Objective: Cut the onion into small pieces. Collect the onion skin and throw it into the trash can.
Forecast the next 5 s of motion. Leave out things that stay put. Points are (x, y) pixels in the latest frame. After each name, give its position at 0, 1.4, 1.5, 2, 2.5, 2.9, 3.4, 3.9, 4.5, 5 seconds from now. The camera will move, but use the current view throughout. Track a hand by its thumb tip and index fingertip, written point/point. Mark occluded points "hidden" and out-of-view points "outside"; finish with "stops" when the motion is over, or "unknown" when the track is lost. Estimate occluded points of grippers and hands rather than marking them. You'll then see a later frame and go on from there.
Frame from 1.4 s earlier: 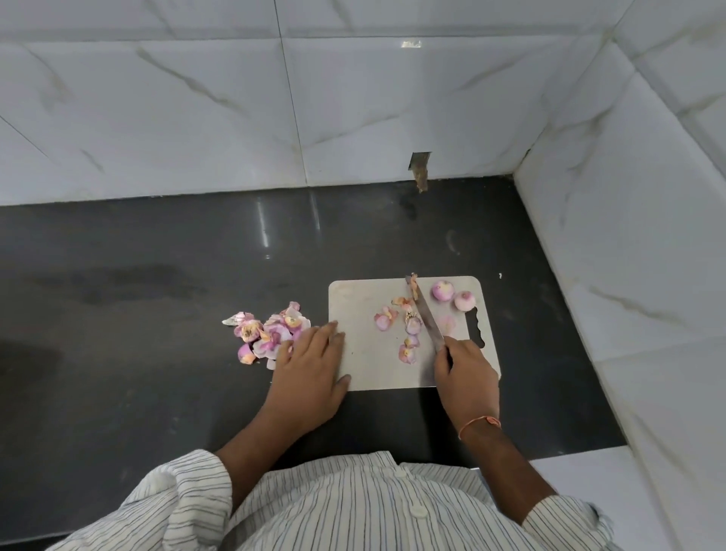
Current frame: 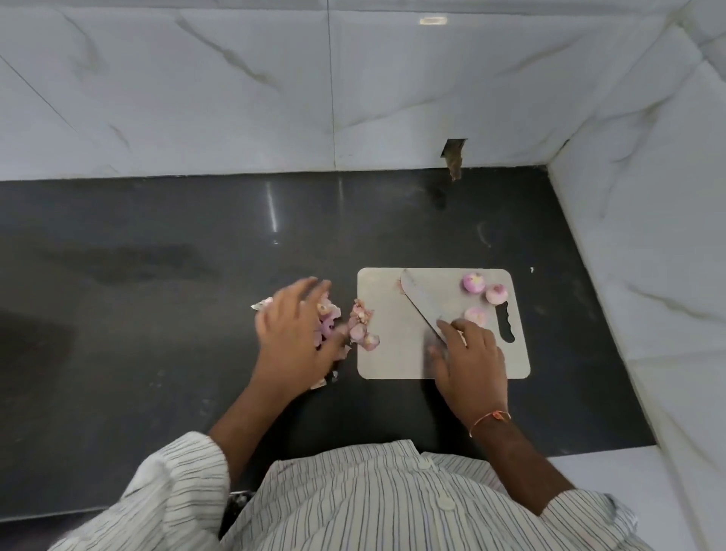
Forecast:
bunch of purple onion skins: (323, 325) (288, 345) (288, 329) (277, 339) (285, 326) (234, 341) (227, 355) (225, 361) (224, 402) (234, 414)
left hand: (339, 327)/(325, 285) (242, 330)/(257, 317) (243, 329)/(256, 316) (283, 308)/(309, 286) (278, 304)/(303, 287) (214, 324)/(235, 301) (209, 339)/(228, 316) (206, 338)/(226, 325) (205, 379)/(227, 365) (215, 395)/(236, 380)
right hand: (437, 348)/(443, 328) (284, 346)/(288, 339) (282, 331)/(286, 324) (260, 341)/(266, 325) (284, 328)/(284, 291) (341, 352)/(358, 310) (310, 376)/(303, 334) (311, 397)/(286, 367) (302, 360)/(304, 338) (338, 404)/(337, 393)

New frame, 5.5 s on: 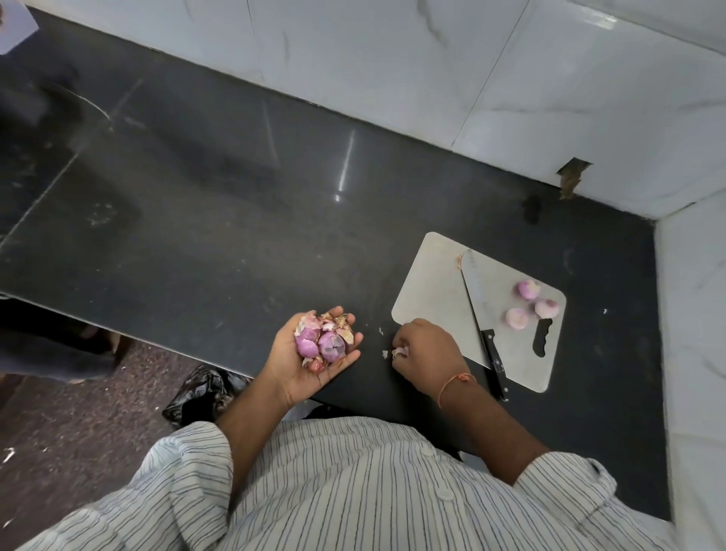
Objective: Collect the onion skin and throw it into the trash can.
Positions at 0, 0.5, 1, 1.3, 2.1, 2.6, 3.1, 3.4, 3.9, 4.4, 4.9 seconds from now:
bunch of purple onion skins: (323, 340) (357, 337) (340, 327) (318, 334) (293, 378) (244, 416) (229, 407) stops
left hand: (315, 316)/(341, 314) (363, 311)/(395, 321) (338, 303)/(366, 305) (317, 313)/(342, 311) unknown
right hand: (400, 351)/(396, 349) (377, 335)/(368, 324) (410, 351)/(413, 327) (385, 359)/(383, 356) (253, 425)/(240, 381) (168, 441)/(158, 440) (190, 403)/(190, 415) (168, 419)/(167, 425) unknown

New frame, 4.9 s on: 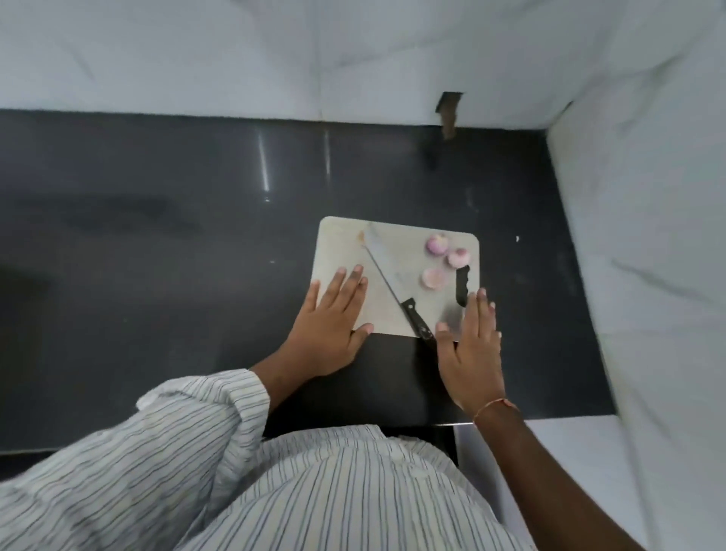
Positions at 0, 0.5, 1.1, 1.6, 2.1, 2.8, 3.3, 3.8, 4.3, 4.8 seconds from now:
black-handled kitchen knife: (402, 291) (402, 291) (376, 306) (356, 318) (336, 317) (332, 329) stops
white plastic cutting board: (396, 278) (369, 295) (368, 305) stops
peeled purple onion: (437, 244) (437, 244) (437, 244) (437, 244) (437, 244) (437, 244) (437, 244) (437, 244) (396, 273) (377, 308)
peeled pale pink onion: (432, 277) (432, 277) (432, 277) (432, 277) (432, 277) (432, 277) (432, 277) (432, 277) (432, 277) (381, 328)
small scrap of onion skin: (361, 237) (361, 237) (329, 246) (271, 318) hidden hidden hidden hidden hidden hidden
left hand: (368, 320)/(360, 275) (352, 343)/(338, 299) (330, 243)/(332, 256) (268, 303)/(273, 306) (161, 496)/(159, 496) (159, 495)/(163, 504) (285, 351)/(273, 304) (305, 358)/(299, 313) stops
right hand: (445, 322)/(476, 293) (421, 334)/(433, 310) (391, 352)/(401, 352) (374, 364)/(385, 363) (349, 360)/(363, 339) (281, 389)/(279, 389) (393, 323)/(418, 289) (402, 364)/(424, 338) (380, 290)/(395, 254) (378, 323)/(378, 297)

